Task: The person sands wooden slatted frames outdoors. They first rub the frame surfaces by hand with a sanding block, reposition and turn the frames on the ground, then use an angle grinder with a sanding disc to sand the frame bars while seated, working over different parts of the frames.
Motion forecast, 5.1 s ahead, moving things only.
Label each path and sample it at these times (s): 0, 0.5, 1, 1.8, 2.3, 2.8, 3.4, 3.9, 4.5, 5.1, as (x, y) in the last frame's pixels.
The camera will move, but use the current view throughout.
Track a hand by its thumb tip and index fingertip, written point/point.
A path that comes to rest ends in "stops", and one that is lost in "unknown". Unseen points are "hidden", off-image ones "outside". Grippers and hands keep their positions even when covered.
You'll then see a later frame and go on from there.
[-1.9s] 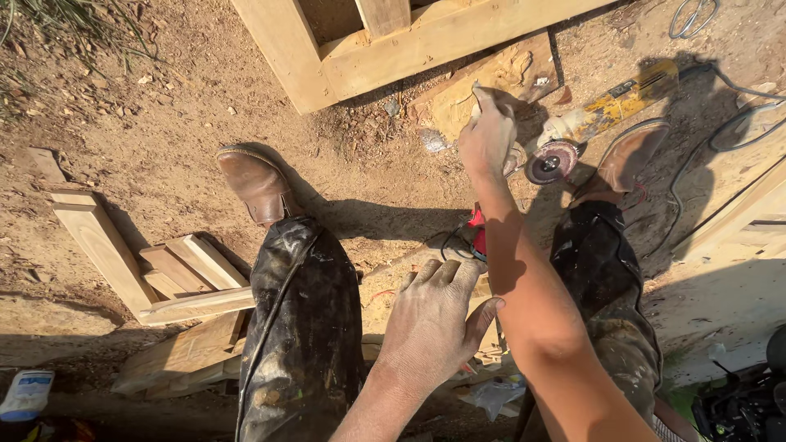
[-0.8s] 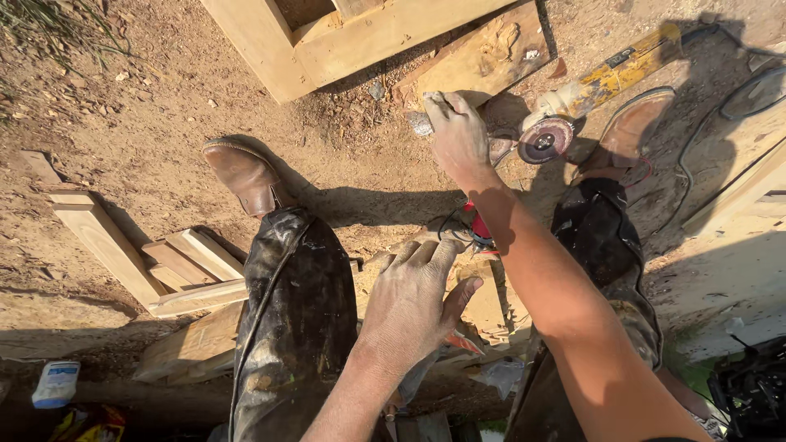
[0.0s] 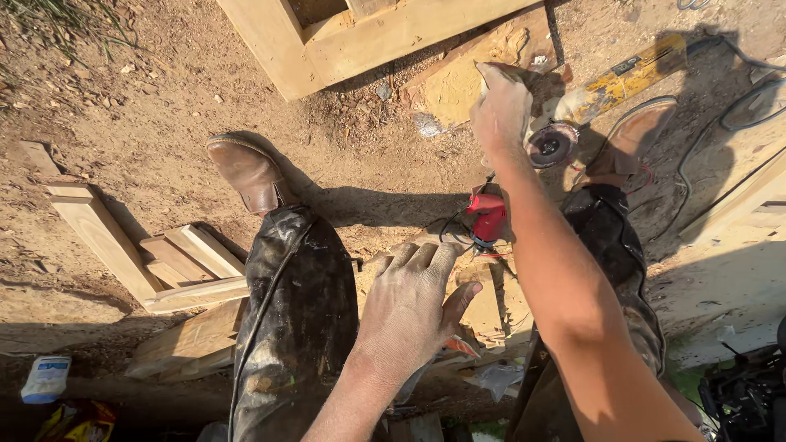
small flat metal putty scraper: (483, 77) (466, 78) (533, 208) (724, 273) (782, 233) outside outside outside outside outside
left hand: (474, 292)/(452, 255) (472, 286)/(447, 253) (373, 291)/(354, 274) outside outside outside outside outside outside outside
right hand: (484, 93)/(479, 57) (460, 93)/(457, 58) (540, 214)/(524, 191) (728, 279)/(726, 265) (779, 245)/(777, 231) outside outside outside outside outside

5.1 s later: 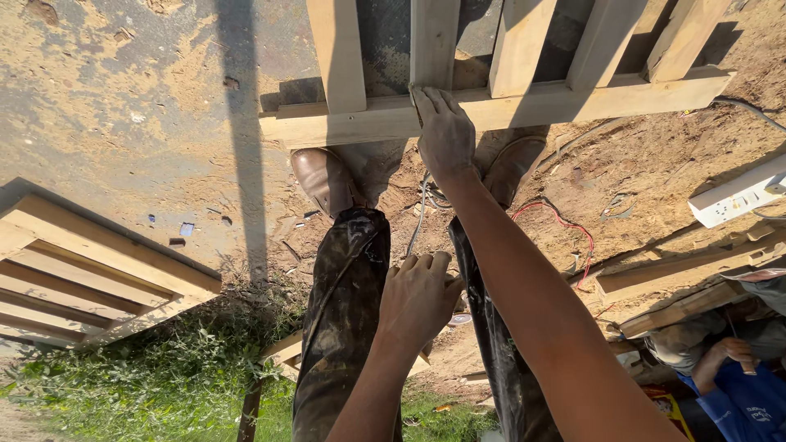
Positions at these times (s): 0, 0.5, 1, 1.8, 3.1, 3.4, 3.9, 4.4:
small flat metal putty scraper: (419, 99) (468, 134) (463, 161) (435, 188) (439, 127) (375, 131) (379, 131) (361, 121)
left hand: (461, 285)/(443, 268) (469, 288)/(448, 273) (472, 285)/(452, 268) (459, 280)/(437, 273) (405, 284)/(403, 265) (395, 282)/(395, 260) (395, 281)/(387, 257) (370, 290)/(360, 261)
right hand: (426, 117)/(416, 84) (476, 141)/(473, 108) (471, 160)/(463, 98) (438, 188)/(424, 130) (427, 146)/(436, 133) (384, 150)/(380, 139) (379, 156)/(377, 147) (361, 136)/(363, 116)

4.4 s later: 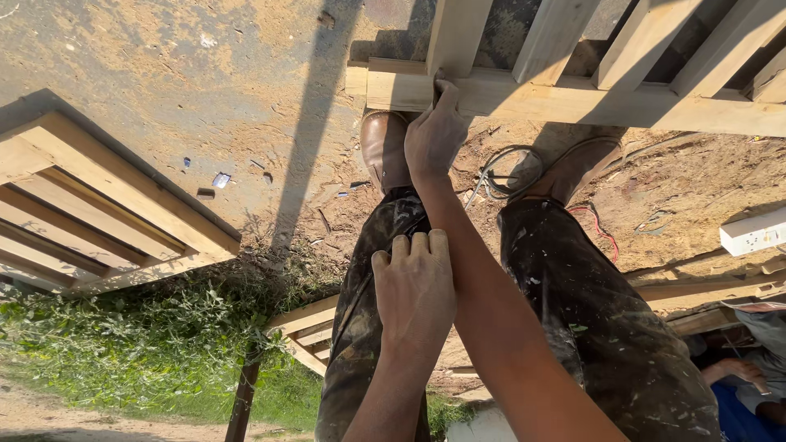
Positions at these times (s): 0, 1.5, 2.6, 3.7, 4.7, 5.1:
small flat metal putty scraper: (437, 91) (453, 89) (500, 79) (448, 106) (458, 71) (511, 167)
left hand: (434, 271)/(428, 240) (457, 264)/(448, 228) (480, 256)/(458, 229) (395, 238)/(387, 212) (440, 233)/(436, 204) (452, 233)/(445, 218)
right hand: (433, 107)/(442, 85) (454, 116)/(448, 86) (502, 97)/(498, 71) (453, 95)/(455, 93) (450, 100)/(444, 67) (515, 151)/(503, 140)

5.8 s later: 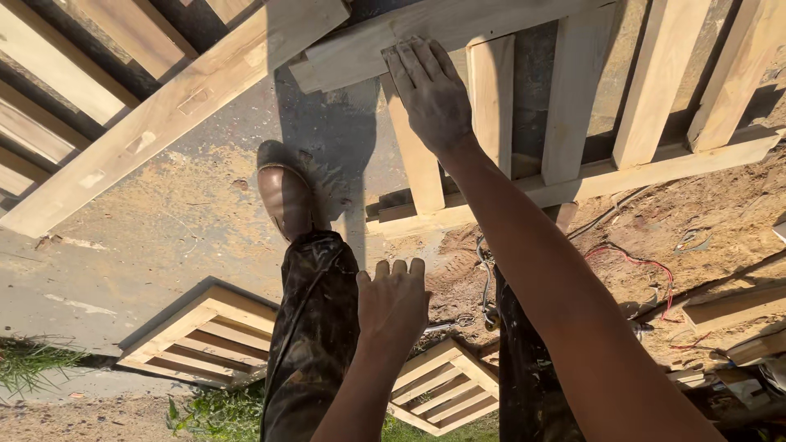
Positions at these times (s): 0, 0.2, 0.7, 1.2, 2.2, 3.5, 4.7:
small flat metal putty scraper: (397, 55) (396, 76) (438, 49) (392, 74) (419, 96) hidden (468, 95)
left hand: (432, 294)/(416, 272) (445, 291)/(429, 269) (432, 282)/(427, 262) (408, 293)/(406, 273) (380, 289)/(379, 266) (390, 285)/(392, 264) (398, 285)/(400, 262)
right hand: (406, 81)/(392, 43) (403, 96)/(392, 62) (439, 66)/(430, 31) (394, 96)/(389, 53) (430, 91)/(429, 89) unknown

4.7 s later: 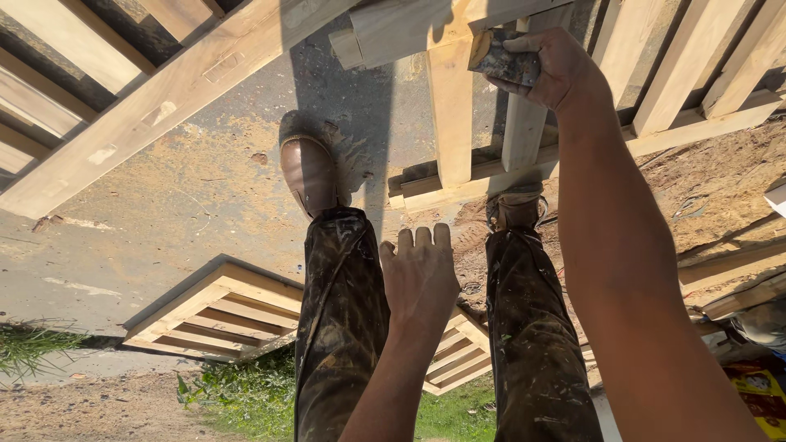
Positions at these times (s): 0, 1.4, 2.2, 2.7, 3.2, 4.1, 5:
small flat metal putty scraper: (505, 60) (583, 22) (554, 41) (538, 52) (515, 42) (525, 28) hidden
left hand: (436, 258)/(436, 235) (442, 254)/(429, 238) (445, 255)/(431, 242) (445, 252)/(429, 235) (437, 259)/(422, 241) (438, 259)/(426, 243) (452, 253)/(435, 232)
right hand: (505, 31)/(492, 32) (581, 43)/(577, 1) unknown

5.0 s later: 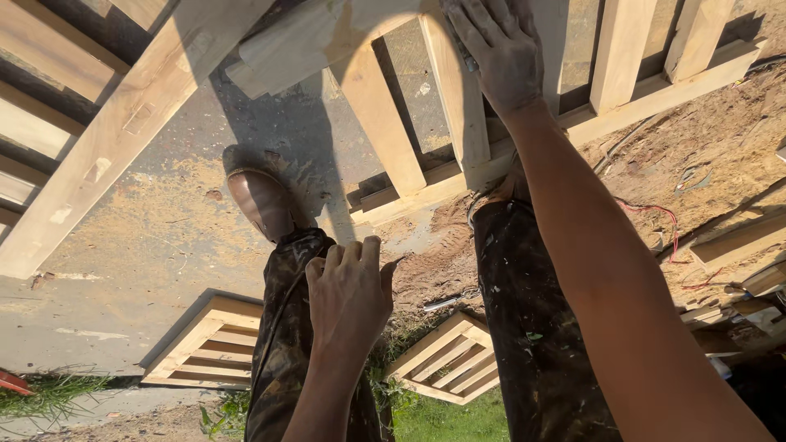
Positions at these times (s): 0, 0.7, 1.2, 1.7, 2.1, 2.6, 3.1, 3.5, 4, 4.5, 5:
small flat metal putty scraper: hidden (436, 34) outside (442, 61) (447, 24) (454, 57) outside (412, 6) (533, 15) outside outside
left hand: (393, 267)/(373, 248) (400, 260)/(381, 247) (405, 258)/(388, 245) (404, 256)/(387, 240) (410, 254)/(393, 243) (401, 253)/(382, 237) (399, 252)/(380, 236) (400, 252)/(381, 235) (411, 251)/(390, 232) (418, 252)/(397, 235) (417, 249)/(396, 232)

